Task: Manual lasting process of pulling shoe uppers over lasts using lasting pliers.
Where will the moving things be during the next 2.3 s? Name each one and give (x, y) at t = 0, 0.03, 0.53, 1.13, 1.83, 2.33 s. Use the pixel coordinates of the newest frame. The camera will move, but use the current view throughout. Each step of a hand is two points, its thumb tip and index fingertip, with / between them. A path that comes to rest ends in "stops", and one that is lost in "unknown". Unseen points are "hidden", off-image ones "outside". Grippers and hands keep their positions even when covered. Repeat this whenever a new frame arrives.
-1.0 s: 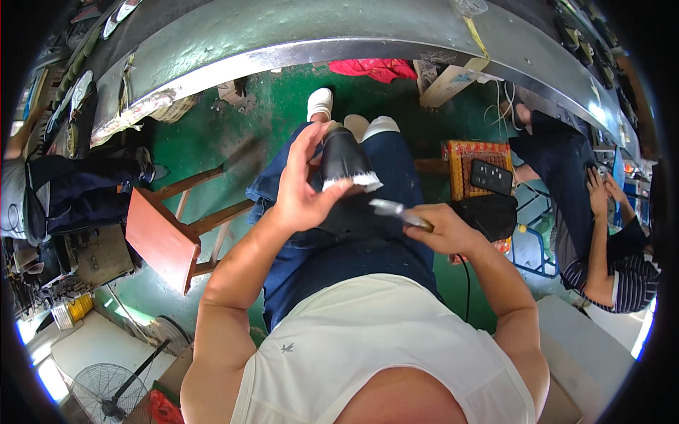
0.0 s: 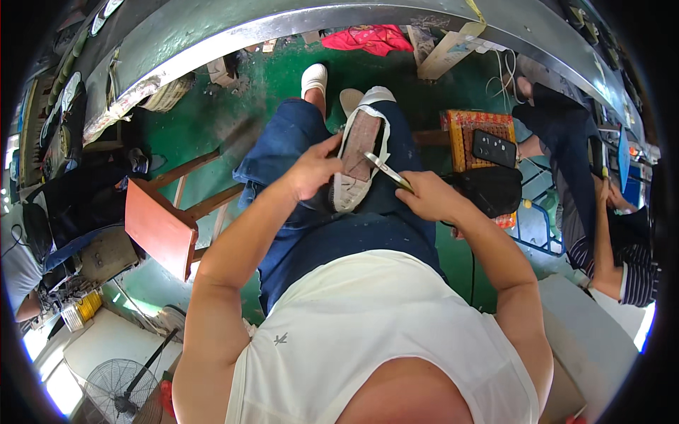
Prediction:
metal lasting pliers: (390, 173) (390, 174) (378, 171) (368, 177) (389, 146) (373, 127)
left hand: (347, 168)/(351, 143) (348, 174)/(346, 144) (360, 190)/(343, 148) (320, 149)/(341, 149) (352, 159)/(347, 129) (345, 166)/(326, 146)
right hand: (400, 196)/(399, 185) (401, 195)/(399, 182) (405, 182)/(399, 170) (380, 196)/(388, 185) (402, 166)/(410, 163) (379, 143)/(392, 148)

